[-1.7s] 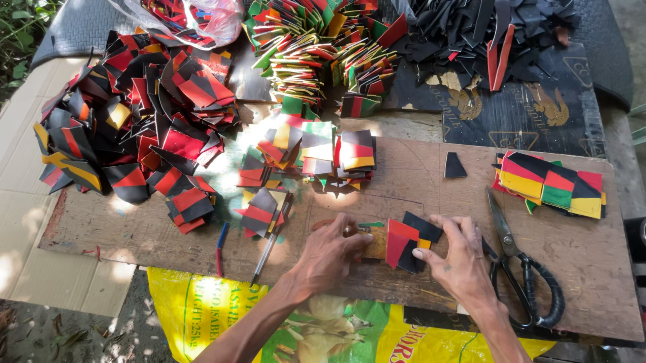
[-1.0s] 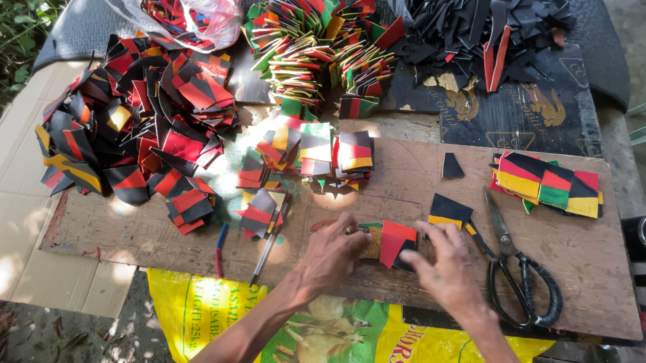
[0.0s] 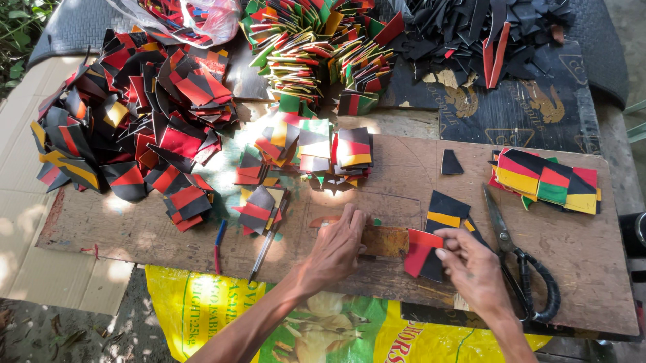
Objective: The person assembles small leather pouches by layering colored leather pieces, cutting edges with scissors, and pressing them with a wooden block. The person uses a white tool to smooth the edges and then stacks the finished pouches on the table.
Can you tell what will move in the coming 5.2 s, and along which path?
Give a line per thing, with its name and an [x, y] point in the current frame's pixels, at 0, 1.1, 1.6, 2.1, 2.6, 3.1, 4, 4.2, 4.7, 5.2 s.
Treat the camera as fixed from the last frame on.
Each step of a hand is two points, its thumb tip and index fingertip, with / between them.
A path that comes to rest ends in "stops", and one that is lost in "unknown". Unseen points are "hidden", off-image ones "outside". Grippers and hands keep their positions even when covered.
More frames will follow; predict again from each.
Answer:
red and black leather piece: [424, 255] [401, 238] [400, 239] [424, 235] [442, 232] [399, 252] [397, 241] [408, 243] [364, 244] [355, 228]
large black-handled scissors: [512, 258] [512, 258] [512, 258] [512, 258] [512, 258] [512, 258] [512, 258] [512, 258] [515, 259] [508, 295]
brown rectangular template block: [376, 241] [379, 236] [381, 240] [377, 241] [379, 243] [362, 268] stops
left hand: [362, 247]/[367, 220] [361, 248]/[375, 227] [364, 251]/[373, 223] [363, 250]/[374, 219] [363, 249]/[370, 217] [392, 255]/[389, 242] [345, 269]/[339, 253] [351, 274]/[342, 256] [361, 246]/[359, 229] [360, 233]/[353, 211]
right hand: [440, 255]/[438, 237] [406, 275]/[418, 219] [404, 270]/[416, 232] [439, 231]/[439, 216] [458, 230]/[458, 214] [421, 283]/[426, 270] [400, 237]/[404, 221] [414, 243]/[414, 222] [516, 297]/[536, 271] [488, 329]/[482, 318]

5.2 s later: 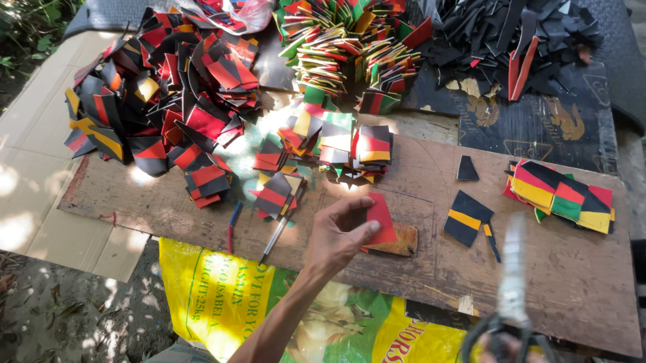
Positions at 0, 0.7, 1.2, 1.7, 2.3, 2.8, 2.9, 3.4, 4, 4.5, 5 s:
red and black leather piece: [371, 220] [382, 225] [384, 229] [388, 230] [389, 228] [390, 229] [390, 229] [390, 229] [403, 245] [390, 237] [375, 211]
large black-handled scissors: [511, 308] [404, 289] [408, 296] [412, 295] [413, 293] [413, 294] [413, 295] [413, 294] [420, 291] [469, 281] [494, 243]
left hand: [375, 224]/[371, 204] [391, 237]/[389, 202] [394, 240]/[393, 207] [397, 243]/[396, 209] [398, 240]/[397, 206] [399, 241]/[398, 208] [399, 241]/[398, 207] [400, 241]/[398, 208] [410, 256]/[412, 224] [397, 243]/[381, 205] [363, 212]/[358, 201]
right hand: [488, 339]/[482, 329] [389, 320]/[391, 312] [390, 312]/[394, 313] [393, 316]/[399, 313] [397, 313]/[398, 315] [397, 312]/[399, 319] [398, 313]/[398, 317] [398, 310]/[400, 318] [399, 308]/[398, 315] [447, 298]/[462, 307] [483, 260]/[474, 247]

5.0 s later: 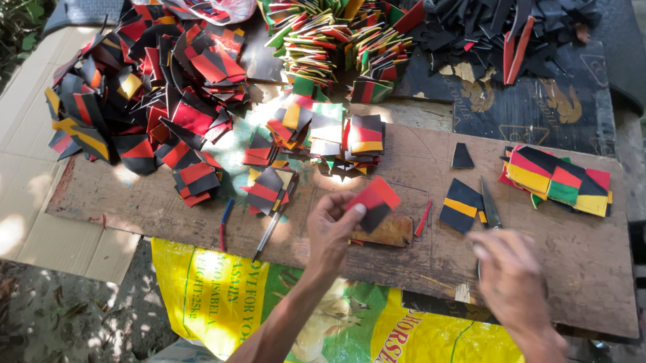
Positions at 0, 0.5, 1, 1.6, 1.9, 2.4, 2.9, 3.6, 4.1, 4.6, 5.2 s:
red and black leather piece: [372, 204] [419, 226] [438, 228] [452, 245] [417, 236] [404, 232] stops
large black-handled scissors: [495, 234] [512, 252] stops
left hand: [360, 205]/[354, 194] [408, 232]/[407, 222] [381, 239]/[399, 206] [381, 237]/[394, 210] [378, 237]/[393, 210] [377, 237]/[385, 194] [375, 238]/[393, 214] [374, 228]/[387, 211] [323, 226]/[332, 209] stops
right hand: [483, 252]/[474, 238] [440, 246]/[441, 219] [458, 241]/[457, 226] [469, 257]/[472, 239] [438, 252]/[446, 228] [402, 259]/[420, 202] [421, 258]/[425, 212] [422, 251]/[408, 234] [413, 254]/[409, 238] [415, 248]/[409, 234] [411, 247]/[408, 235]

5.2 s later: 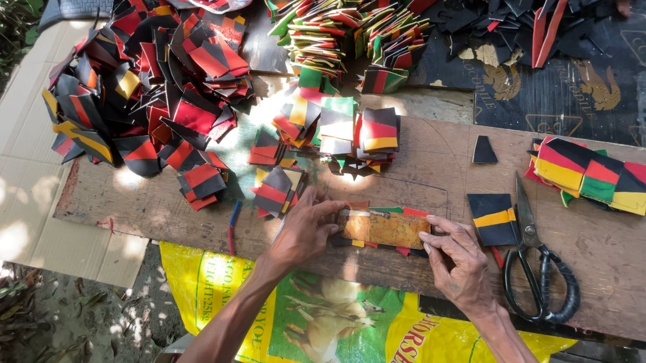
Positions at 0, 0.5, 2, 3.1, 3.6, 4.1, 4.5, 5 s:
left hand: [335, 228]/[342, 204] [335, 229]/[339, 201] [325, 245]/[313, 207] [357, 232]/[366, 217] [351, 245]/[388, 225] [349, 249]/[388, 227] [351, 248]/[387, 228] [337, 231]/[357, 204]
right hand: [426, 248]/[422, 235] [430, 255]/[398, 224] [406, 260]/[376, 226] [389, 261]/[381, 229] [443, 254]/[443, 231] [442, 251]/[450, 225] [442, 246]/[446, 225] [420, 249]/[420, 225]

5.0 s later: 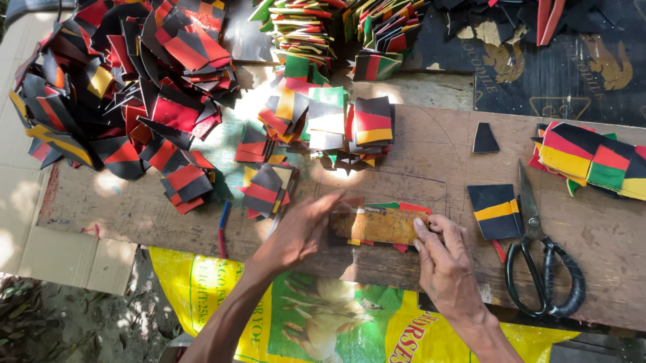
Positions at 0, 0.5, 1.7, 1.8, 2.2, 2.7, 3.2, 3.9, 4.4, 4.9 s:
white ballpoint pen: [274, 229] [274, 229] [421, 218] [442, 215] [444, 220] [444, 223] [457, 236] [455, 231] stops
left hand: [329, 230]/[349, 201] [332, 230]/[339, 192] [433, 237]/[438, 232] [445, 233]/[444, 233] [439, 233]/[438, 230] [425, 236]/[429, 236] [422, 234]/[440, 237] [431, 231]/[446, 237] [430, 234]/[440, 235] [435, 238]/[443, 238]
right hand: [418, 245]/[417, 221] [401, 250]/[398, 216] [357, 252]/[360, 225] stops

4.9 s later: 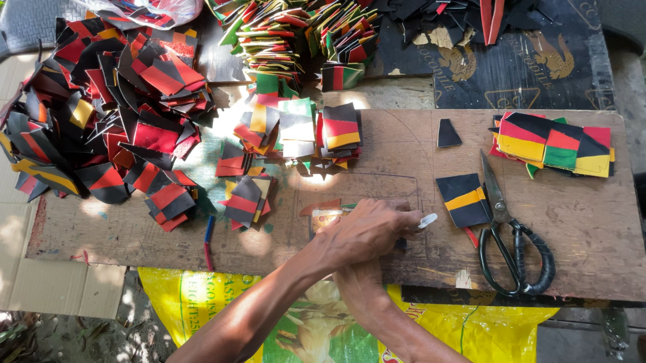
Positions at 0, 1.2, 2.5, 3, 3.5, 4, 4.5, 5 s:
white ballpoint pen: [425, 222] [416, 191] [350, 189] [320, 200] [281, 202] [336, 204] [291, 226] [288, 231]
left hand: [404, 231]/[411, 230] [403, 205]/[414, 200] [362, 207]/[363, 200] [322, 209]/[327, 204] [303, 205]/[302, 211] [332, 213]/[337, 209] [301, 219]/[305, 214] [301, 225]/[302, 218]
right hand: [343, 257]/[340, 228] [348, 256]/[348, 234] [352, 257]/[338, 227] [354, 259]/[333, 222] [353, 257]/[336, 221] [358, 260]/[338, 223] [339, 242]/[332, 222] [336, 242]/[335, 226]

